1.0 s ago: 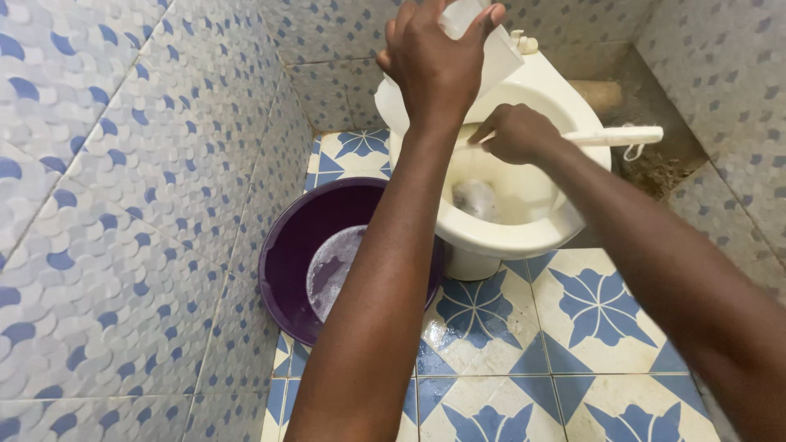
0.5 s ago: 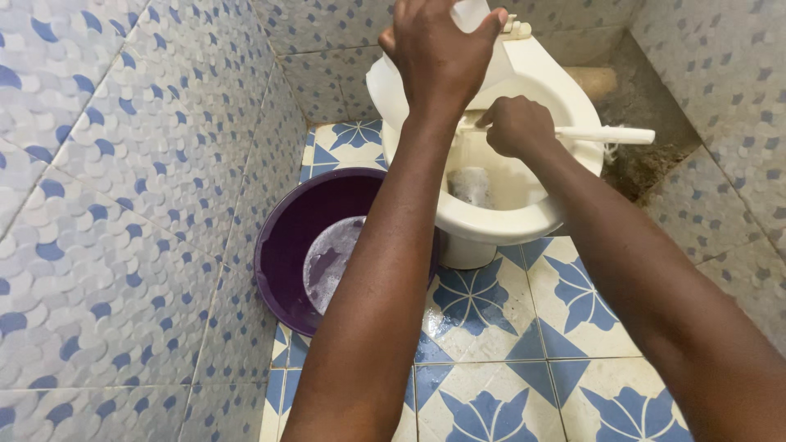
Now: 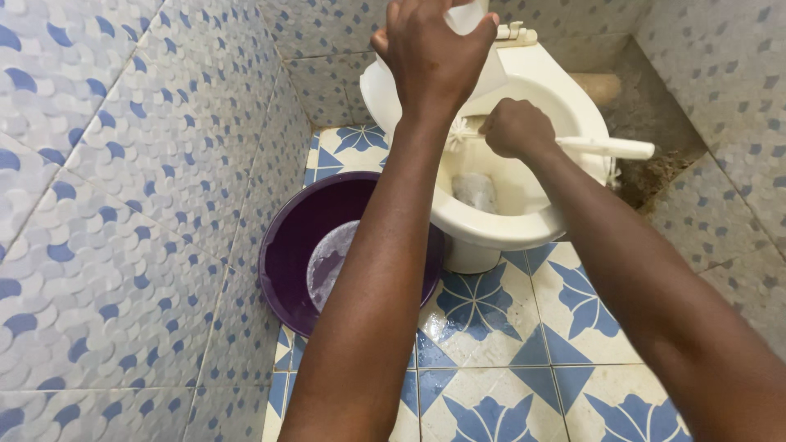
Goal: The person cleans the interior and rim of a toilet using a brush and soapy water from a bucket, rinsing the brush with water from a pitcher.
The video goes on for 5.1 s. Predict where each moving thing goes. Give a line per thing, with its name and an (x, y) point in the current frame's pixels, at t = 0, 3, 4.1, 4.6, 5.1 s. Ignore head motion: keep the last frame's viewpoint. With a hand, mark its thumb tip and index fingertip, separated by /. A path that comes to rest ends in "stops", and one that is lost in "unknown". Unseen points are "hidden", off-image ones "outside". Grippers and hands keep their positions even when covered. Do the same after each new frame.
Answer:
white toilet brush: (550, 142) (542, 99) (547, 107) (559, 106) (553, 127)
translucent plastic pitcher: (436, 64) (481, 41) (490, 27) (475, 16) (495, 16)
left hand: (490, 20)/(465, 3) outside outside outside outside
right hand: (493, 141)/(479, 141) (487, 158)/(460, 167) (480, 127)/(465, 125) (493, 115)/(487, 112) (476, 143)/(464, 138)

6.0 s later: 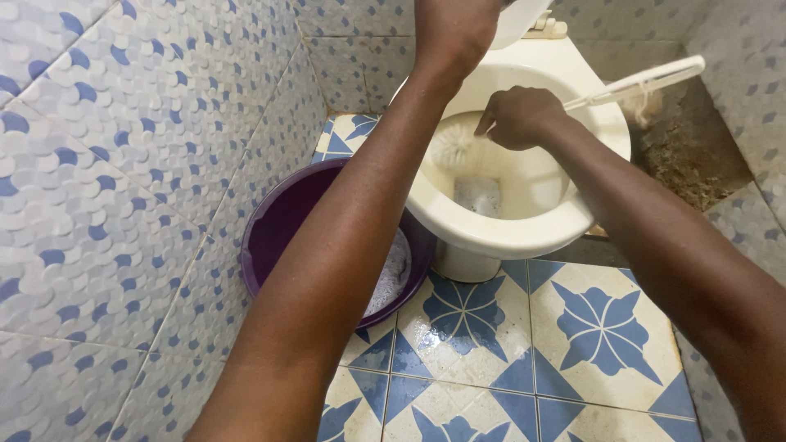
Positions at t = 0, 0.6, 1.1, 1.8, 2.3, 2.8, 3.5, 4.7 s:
white toilet brush: (567, 107) (557, 117) (576, 111) (555, 106) (562, 109) (580, 73) (610, 89) (529, 123)
translucent plastic pitcher: (513, 17) (515, 20) (518, 20) (503, 20) (510, 5) outside (427, 9) outside
left hand: outside/(487, 4) outside/(486, 7) outside/(491, 4) outside outside outside (445, 35)/(480, 1) outside
right hand: (490, 144)/(476, 146) (488, 136)/(473, 136) (503, 133)/(488, 132) (488, 119)/(487, 118) (480, 143)/(465, 139) (512, 112)/(510, 111) (523, 126)/(509, 133) (473, 106)/(445, 83)

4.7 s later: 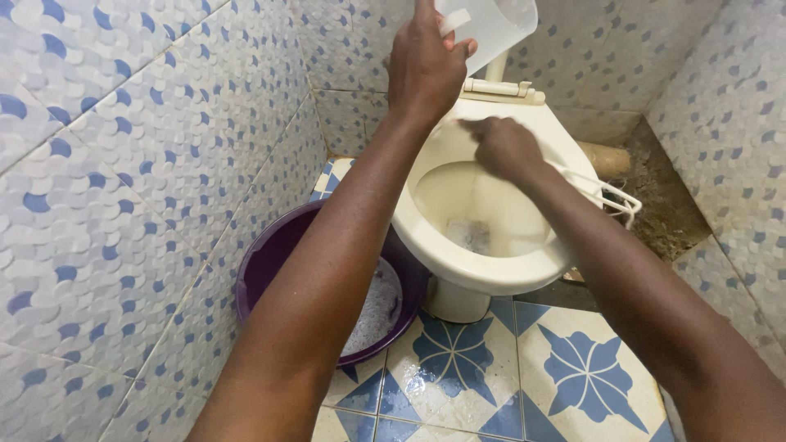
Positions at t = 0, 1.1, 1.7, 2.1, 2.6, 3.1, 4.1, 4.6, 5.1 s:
white toilet brush: (540, 166) (555, 175) (558, 155) (543, 181) (564, 157) (668, 134) (606, 145) (669, 209) (691, 187)
translucent plastic pitcher: (488, 27) (488, 51) (499, 52) (512, 35) (499, 50) (503, 64) hidden hidden (492, 99)
left hand: (469, 41)/(445, 12) (467, 12)/(469, 34) (483, 13)/(479, 39) (497, 12)/(487, 55) (488, 24)/(484, 58) (495, 32)/(491, 65) unknown
right hand: (490, 144)/(467, 120) (491, 158)/(473, 140) (503, 143)/(476, 120) (497, 158)/(485, 138) (507, 127)/(502, 125) (591, 160)/(559, 162) (565, 153)/(562, 154) (573, 208)/(541, 192) (606, 190)/(574, 161)

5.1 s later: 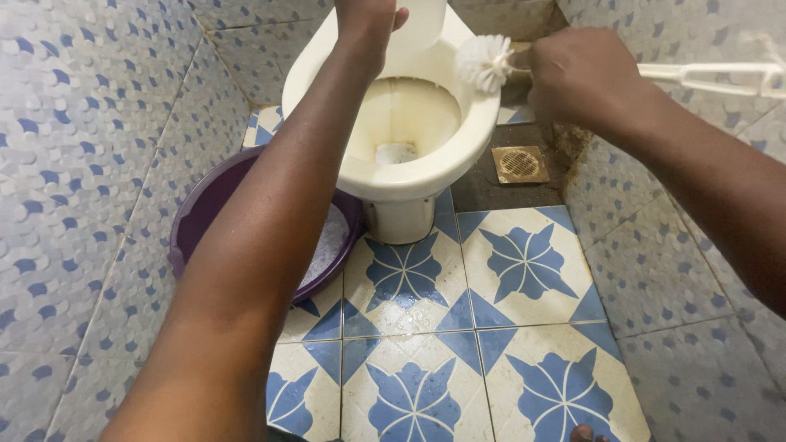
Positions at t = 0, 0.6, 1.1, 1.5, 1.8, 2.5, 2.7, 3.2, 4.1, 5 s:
white toilet brush: (620, 71) (631, 82) (593, 110) (580, 128) (566, 79) (498, 101) (512, 117) (513, 103) (509, 93) (530, 94)
translucent plastic pitcher: (418, 18) (460, 3) outside outside outside outside outside outside outside outside
left hand: outside outside/(453, 13) outside/(447, 1) outside outside outside outside outside outside outside
right hand: (540, 93)/(507, 68) (534, 109)/(499, 102) (493, 144)/(467, 140) (476, 143)/(449, 141) (502, 137)/(482, 150) (449, 113)/(443, 111) (455, 129)/(433, 120) (465, 145)/(446, 150) (445, 125)/(437, 130) (460, 109)/(445, 108)

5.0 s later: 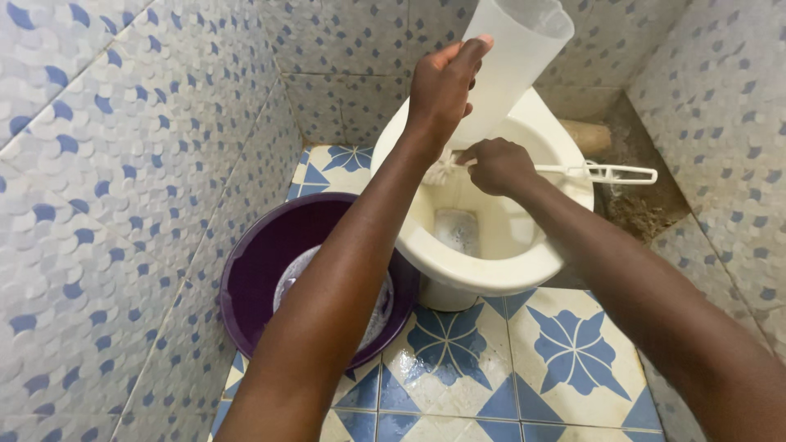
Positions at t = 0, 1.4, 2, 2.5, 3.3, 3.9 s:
white toilet brush: (540, 169) (544, 154) (532, 156) (525, 177) (538, 165) (529, 161)
translucent plastic pitcher: (506, 61) (479, 61) (494, 60) (476, 67) stops
left hand: (485, 40)/(471, 78) (459, 39)/(449, 76) (484, 35)/(472, 82) (466, 46)/(456, 90) (465, 48)/(466, 87) (470, 43)/(475, 80)
right hand: (475, 175)/(461, 171) (488, 161)/(485, 163) (473, 167)/(461, 163) (479, 176)/(475, 171) (480, 162)/(481, 158) (471, 166)/(470, 161)

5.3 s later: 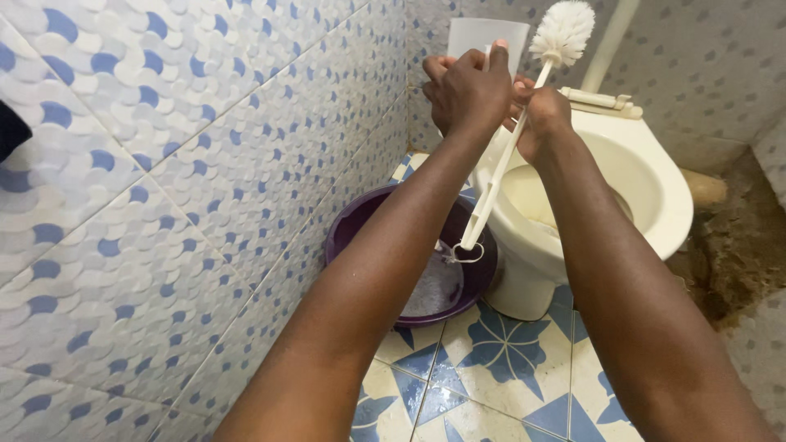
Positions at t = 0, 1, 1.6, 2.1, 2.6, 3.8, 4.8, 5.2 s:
white toilet brush: (516, 133) (410, 209) (416, 241) (434, 257) (439, 236) (604, 125) (597, 153) (587, 183)
translucent plastic pitcher: (488, 61) (363, 192) (375, 220) (378, 239) (394, 241) stops
left hand: (504, 47)/(492, 74) (351, 163)/(351, 176) (366, 209)/(358, 218) (365, 214)/(359, 212) (436, 185)/(422, 187) (564, 161)/(568, 151) (590, 162)/(605, 158) (596, 204)/(597, 205)
right hand: (523, 88)/(514, 77) (396, 183)/(392, 177) (405, 216)/(402, 212) (421, 230)/(421, 232) (424, 193)/(422, 198) (579, 163)/(574, 156) (575, 124)/(591, 149) (562, 122)/(567, 124)

